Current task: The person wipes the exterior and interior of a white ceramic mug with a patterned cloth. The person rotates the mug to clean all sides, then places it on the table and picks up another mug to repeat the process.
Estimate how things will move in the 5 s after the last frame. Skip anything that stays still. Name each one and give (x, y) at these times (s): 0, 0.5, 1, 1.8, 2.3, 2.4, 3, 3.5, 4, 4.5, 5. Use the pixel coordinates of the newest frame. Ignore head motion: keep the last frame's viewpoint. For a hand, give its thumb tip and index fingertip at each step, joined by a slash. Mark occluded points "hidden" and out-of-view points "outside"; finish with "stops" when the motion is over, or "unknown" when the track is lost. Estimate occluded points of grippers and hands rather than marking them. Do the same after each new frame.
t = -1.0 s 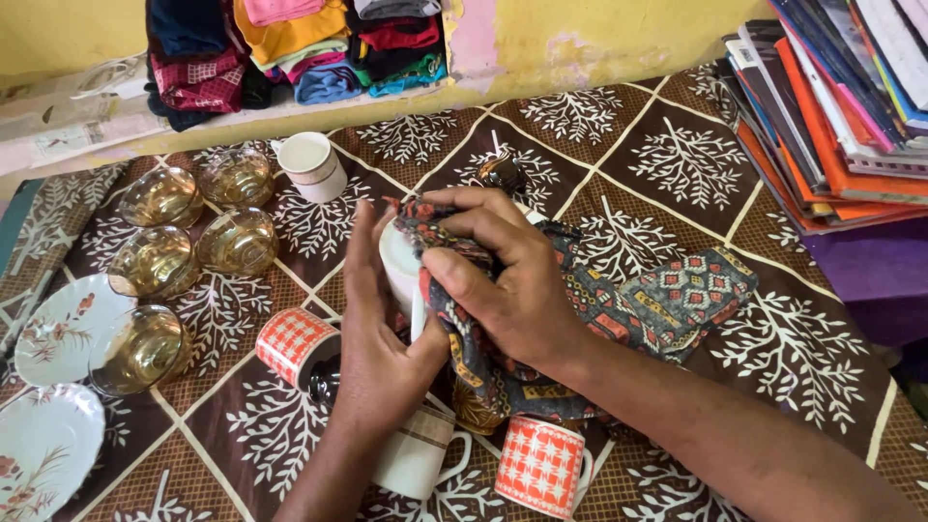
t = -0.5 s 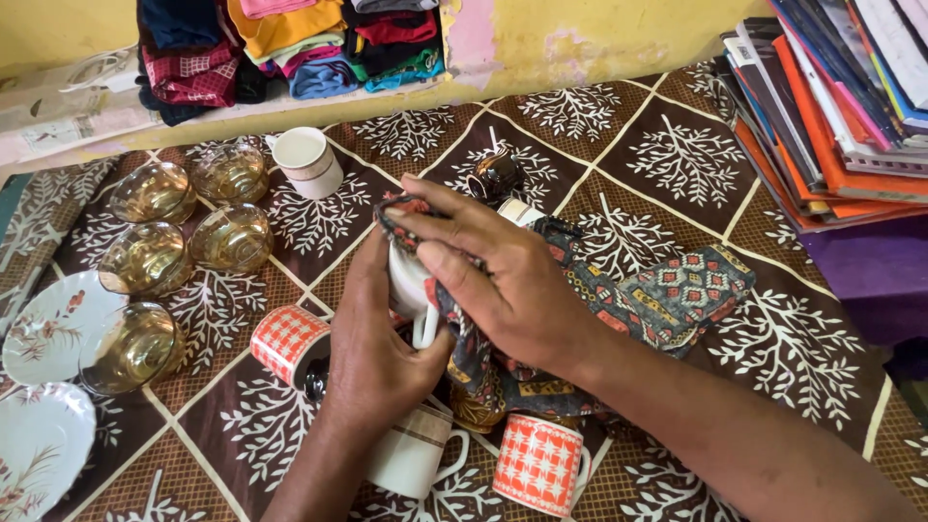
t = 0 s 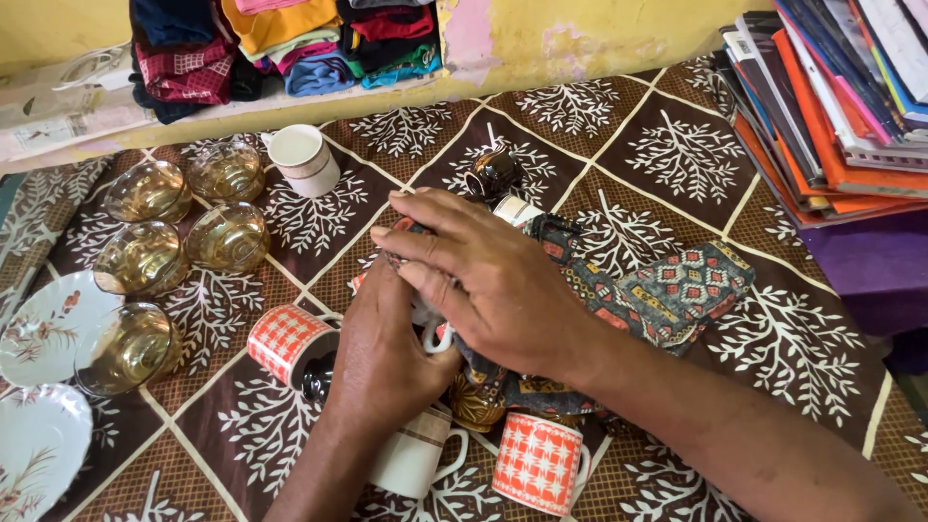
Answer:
white ceramic mug with gold band: (428, 312) (414, 270) (397, 267) (391, 269) (359, 257) (355, 258) (392, 271) (361, 269) (382, 277) (381, 293) (318, 261)
dark patterned cloth: (597, 297) (587, 302) (576, 301) (572, 299) (573, 301) (572, 301) (576, 301) (574, 300) (575, 296) (570, 294) (563, 302)
left hand: (450, 334)/(421, 256) (447, 324)/(393, 219) (426, 300)/(398, 222) (394, 291)/(385, 220) (368, 268)/(356, 214) (389, 272)/(358, 215) (378, 276)/(366, 216) (401, 272)/(375, 224) (403, 290)/(378, 230) (418, 307)/(368, 246) (303, 265)/(343, 236)
right hand: (411, 278)/(388, 238) (476, 212)/(419, 195) (485, 229)/(440, 186) (474, 232)/(425, 194) (450, 276)/(415, 181) (392, 350)/(419, 199) (468, 227)/(428, 234) (423, 275)/(415, 201) (443, 220)/(407, 247) (450, 276)/(428, 238) (408, 322)/(386, 266)

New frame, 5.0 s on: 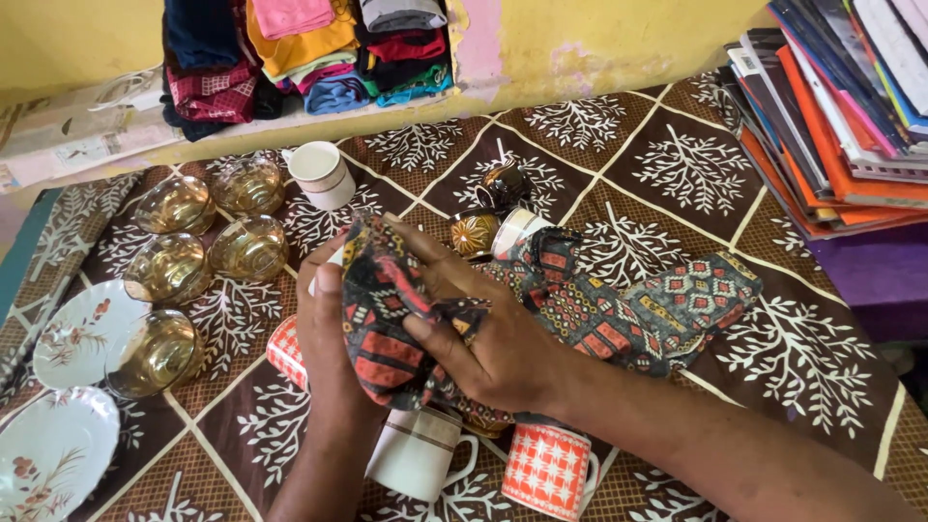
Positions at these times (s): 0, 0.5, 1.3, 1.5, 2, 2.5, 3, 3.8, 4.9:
white ceramic mug with gold band: (332, 267) (350, 286) (375, 314) (368, 252) (375, 274) (377, 272) (387, 273) (392, 288) (382, 297)
dark patterned cloth: (568, 307) (580, 294) (592, 298) stops
left hand: (318, 271)/(356, 244) (347, 263)/(395, 266) (345, 266)/(382, 249) (335, 255)/(385, 262) (328, 253)/(378, 250) (325, 253)/(381, 250) (336, 261)/(387, 260) (357, 265)/(389, 260) (409, 294)/(385, 217)
right hand: (417, 326)/(397, 272) (415, 327)/(399, 262) (428, 325)/(407, 229) (414, 323)/(398, 294) (403, 312)/(402, 270) (425, 313)/(424, 281) (406, 356)/(395, 291) (424, 335)/(411, 328) (406, 328)/(379, 276)

